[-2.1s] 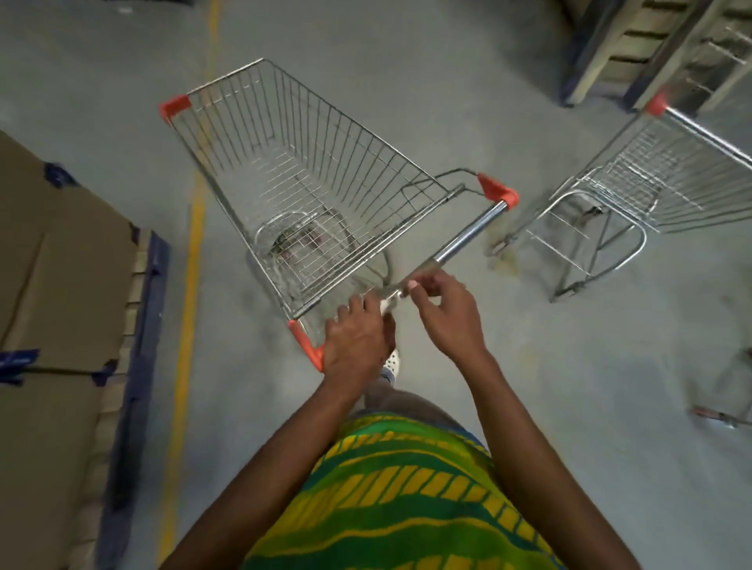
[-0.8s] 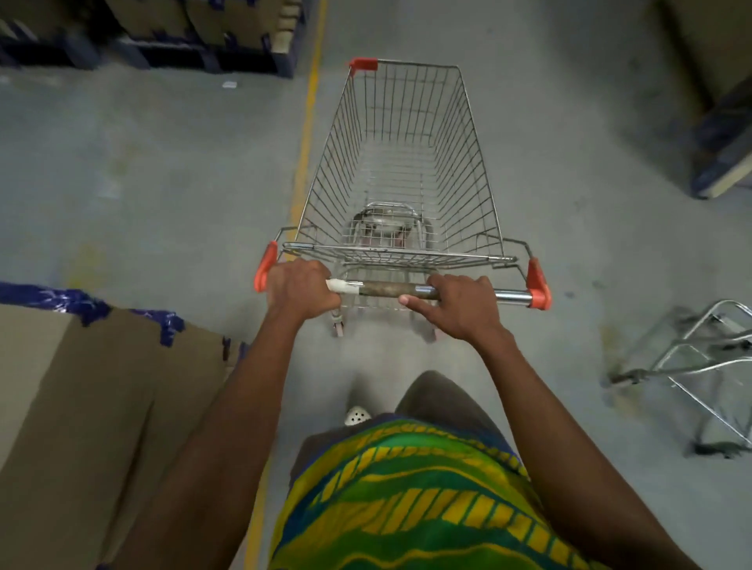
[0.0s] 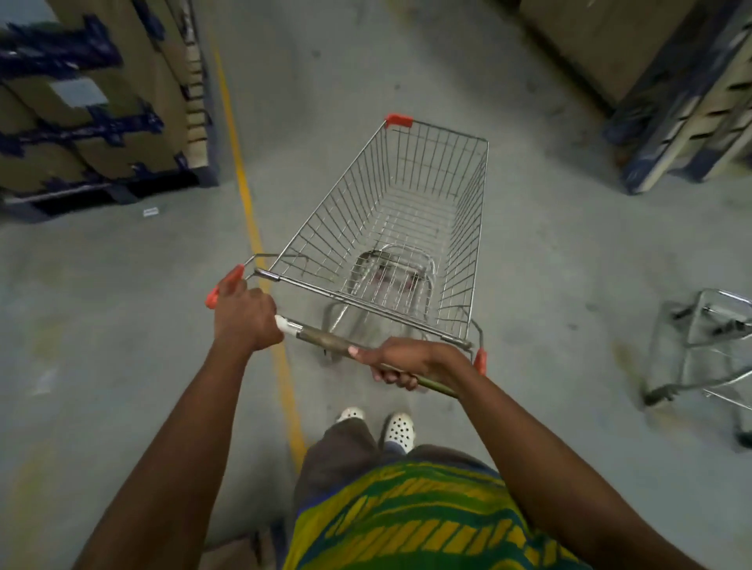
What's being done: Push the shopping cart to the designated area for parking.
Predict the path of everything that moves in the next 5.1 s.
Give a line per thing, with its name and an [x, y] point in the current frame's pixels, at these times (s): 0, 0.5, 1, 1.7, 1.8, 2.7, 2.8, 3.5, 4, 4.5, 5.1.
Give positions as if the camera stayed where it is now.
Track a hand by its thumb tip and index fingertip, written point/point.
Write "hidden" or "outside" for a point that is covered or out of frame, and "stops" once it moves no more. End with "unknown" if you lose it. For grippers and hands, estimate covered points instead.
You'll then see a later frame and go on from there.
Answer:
wire shopping cart with worn, taped handle: [394, 241] [439, 203] [526, 253] [641, 418] [658, 450] outside outside outside hidden hidden hidden
left hand: [272, 329]/[264, 323] [297, 224]/[297, 216] [386, 214]/[389, 212] [515, 293]/[520, 287] [528, 309]/[533, 305] [707, 490]/[702, 482] [746, 534]/[736, 521] outside outside unknown
right hand: [349, 348]/[380, 375] [350, 264]/[361, 297] [414, 276]/[413, 312] [499, 362]/[479, 407] [507, 385]/[487, 431] outside outside outside outside unknown

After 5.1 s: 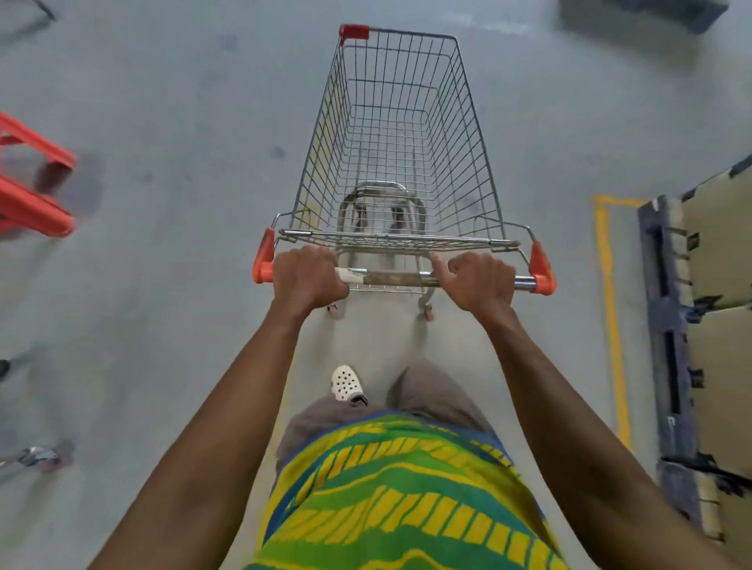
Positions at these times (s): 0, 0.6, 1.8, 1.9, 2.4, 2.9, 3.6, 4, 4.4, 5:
wire shopping cart with worn, taped handle: [390, 165] [336, 3] outside outside outside outside outside outside outside outside
left hand: [335, 285]/[328, 278] [299, 98]/[292, 101] outside outside outside outside outside outside outside outside
right hand: [435, 251]/[456, 277] [382, 63]/[405, 94] outside outside outside outside outside outside outside outside

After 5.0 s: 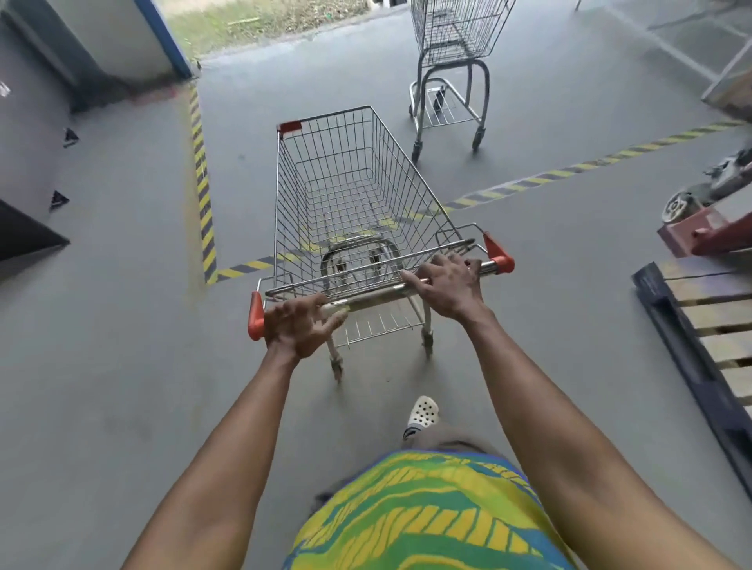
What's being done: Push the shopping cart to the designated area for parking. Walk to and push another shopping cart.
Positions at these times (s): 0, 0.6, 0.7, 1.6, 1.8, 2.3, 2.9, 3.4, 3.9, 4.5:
wire shopping cart with worn, taped handle: [350, 221] [347, 86] [344, 68] outside outside outside outside outside hidden hidden
left hand: [343, 311]/[324, 316] [340, 130]/[323, 152] [338, 107]/[322, 128] [344, 8]/[333, 31] outside/[335, 15] outside/[334, 2] [346, 71]/[325, 68] [325, 181]/[315, 216] [335, 299]/[336, 308] outside
right hand: [404, 274]/[419, 286] [379, 129]/[392, 142] [375, 107]/[388, 120] [378, 9]/[384, 15] outside/[386, 1] outside [357, 89]/[355, 76] [332, 175]/[322, 175] [301, 300]/[296, 309] outside

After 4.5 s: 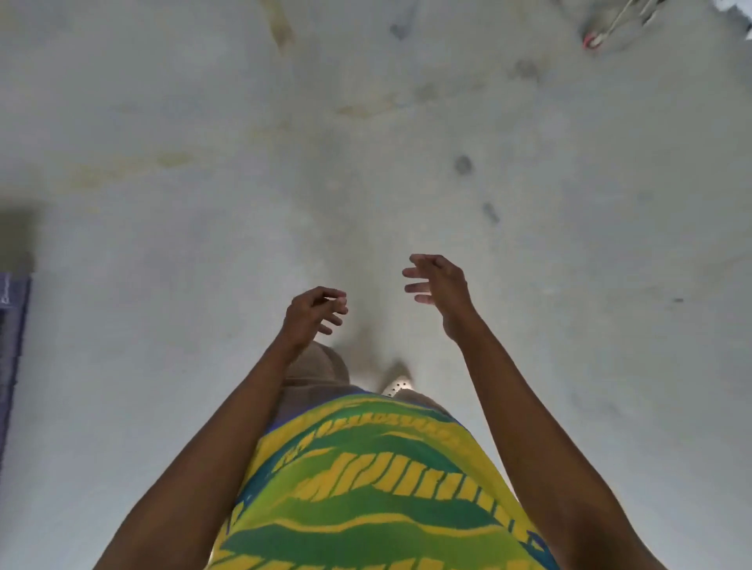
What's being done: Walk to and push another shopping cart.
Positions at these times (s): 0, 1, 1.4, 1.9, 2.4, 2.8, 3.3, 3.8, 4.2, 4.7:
left hand: [342, 301]/[344, 299] outside outside outside outside outside outside outside outside outside
right hand: [416, 260]/[410, 261] outside outside outside outside outside outside outside outside outside

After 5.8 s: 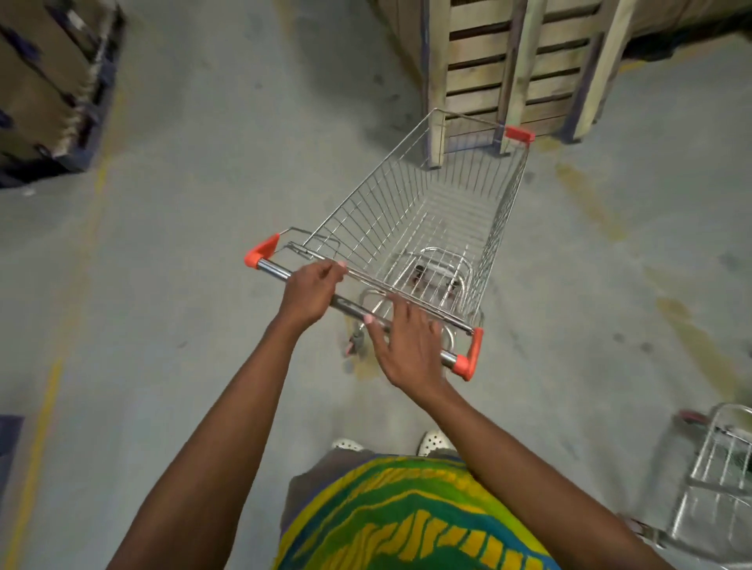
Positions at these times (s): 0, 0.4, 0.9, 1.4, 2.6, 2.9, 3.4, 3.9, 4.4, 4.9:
wire shopping cart with shiny chrome handle: [417, 235] [396, 216] [370, 178] [329, 144] [95, 290] [50, 394] outside outside outside hidden
left hand: [343, 264]/[347, 279] [314, 265]/[300, 287] [308, 233]/[297, 256] [291, 208]/[287, 235] [177, 317]/[203, 340] [160, 415]/[199, 443] outside outside outside outside
right hand: [373, 316]/[390, 299] [349, 303]/[372, 310] [334, 258]/[361, 269] [326, 219]/[354, 226] [190, 267]/[223, 268] [160, 332]/[189, 327] [52, 500]/[88, 481] outside outside outside

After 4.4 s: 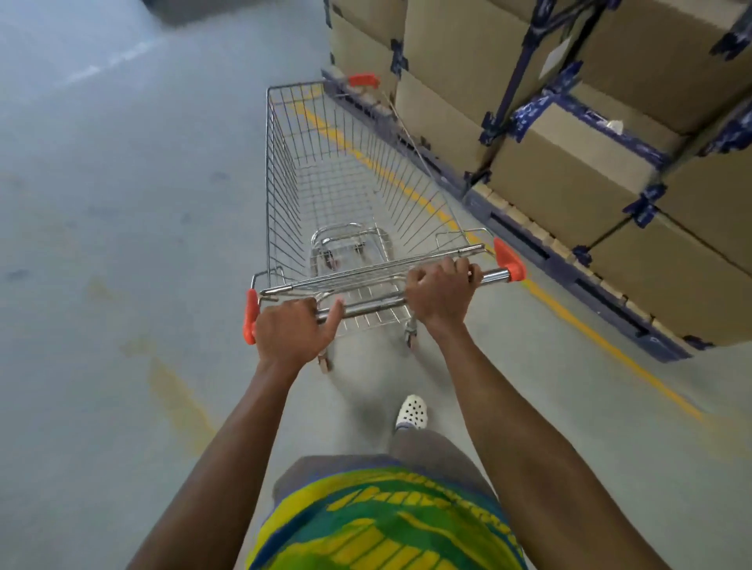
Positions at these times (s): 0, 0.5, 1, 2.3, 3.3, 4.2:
wire shopping cart with shiny chrome handle: [350, 206] [290, 129] [199, 58] outside outside outside
left hand: [336, 300]/[307, 329] [283, 216]/[277, 250] [204, 130]/[209, 164] outside outside outside
right hand: [422, 270]/[423, 286] [349, 190]/[363, 201] [268, 103]/[283, 114] outside outside outside

